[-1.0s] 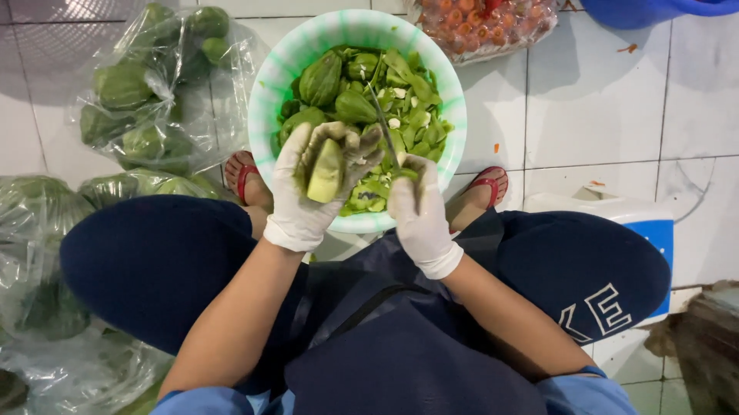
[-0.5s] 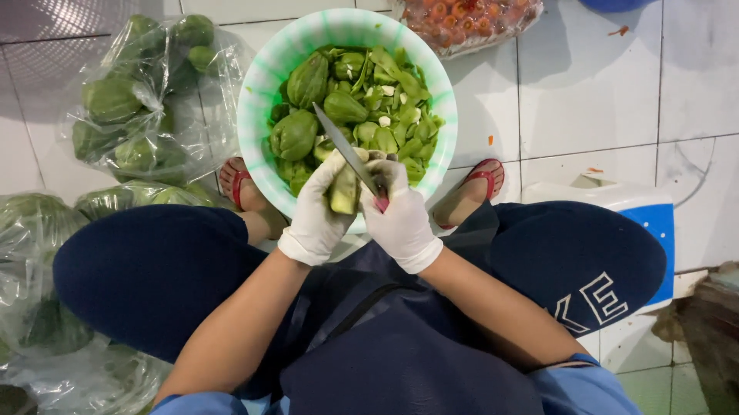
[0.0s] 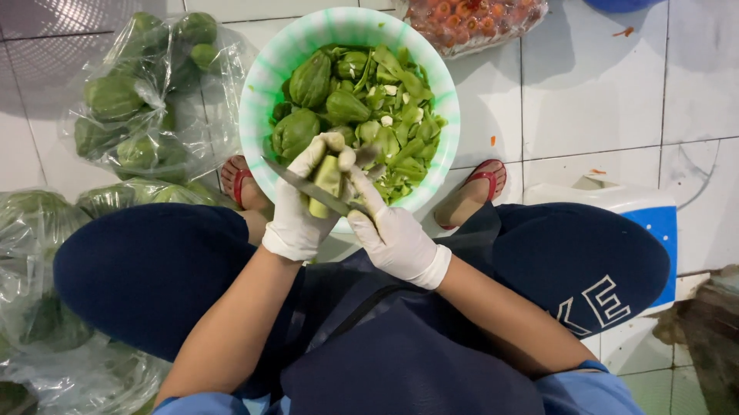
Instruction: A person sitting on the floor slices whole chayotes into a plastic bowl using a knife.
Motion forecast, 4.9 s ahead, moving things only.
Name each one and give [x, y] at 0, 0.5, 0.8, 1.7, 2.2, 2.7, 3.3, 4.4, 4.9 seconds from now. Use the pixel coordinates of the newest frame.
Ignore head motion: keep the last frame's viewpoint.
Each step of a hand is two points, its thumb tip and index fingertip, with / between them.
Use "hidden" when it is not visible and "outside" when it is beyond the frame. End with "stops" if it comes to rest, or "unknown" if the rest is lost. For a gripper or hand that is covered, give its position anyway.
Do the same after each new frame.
knife with pink handle: [327, 198] [321, 204] [316, 195] [367, 126] [356, 149] [389, 116] [401, 145] [425, 171] [414, 143]
pale peeled chayote piece: [326, 187] [326, 190] [322, 181] [343, 172] [355, 174] [348, 170] [297, 172] hidden hidden
whole green chayote: [296, 133] [296, 133] [296, 133] [296, 133] [296, 133] [296, 133] [296, 133] [307, 141] [328, 171]
left hand: [321, 135]/[342, 134] [321, 141]/[338, 144] [292, 136]/[328, 133] [326, 158]/[329, 128] [353, 179]/[353, 147] [330, 160]/[331, 129] [283, 161]/[300, 159] [324, 133]/[290, 135] [307, 192]/[326, 145]
right hand: [354, 216]/[352, 171] [350, 221]/[355, 170] [345, 215]/[334, 175] [390, 165]/[373, 143] [366, 190]/[373, 164] [396, 150]/[395, 127] [404, 149]/[400, 129] [415, 163]/[431, 130] [408, 162]/[414, 146]

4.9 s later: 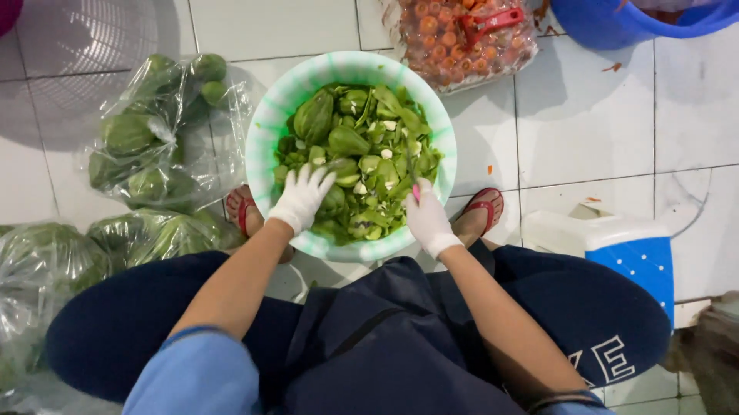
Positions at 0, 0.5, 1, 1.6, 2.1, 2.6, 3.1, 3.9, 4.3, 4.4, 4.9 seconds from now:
knife with pink handle: [411, 175] [368, 200] [404, 179] [387, 191] [372, 182] [384, 179] [387, 177] [406, 189] [383, 195] [376, 196] [373, 189]
whole green chayote: [329, 198] [324, 204] [332, 207] [359, 173] [357, 162] [362, 162] [361, 164] [371, 176] [360, 181] stops
left hand: [309, 219]/[327, 174] [318, 221]/[307, 193] [346, 218]/[332, 177] [364, 193]/[344, 150] [367, 193]/[343, 163] [374, 187]/[348, 163] [370, 190]/[346, 159] [379, 200]/[354, 170] [373, 203]/[346, 177] [365, 198]/[342, 172] [373, 198]/[341, 170]
right hand: [405, 193]/[411, 177] [368, 210]/[367, 199] [405, 200]/[414, 191] [390, 210]/[400, 211] [394, 207]/[398, 199] [403, 197]/[398, 190] [394, 191]/[399, 183] [407, 205]/[418, 210] [404, 223]/[405, 220] [401, 224]/[400, 219] [407, 217]/[395, 206]

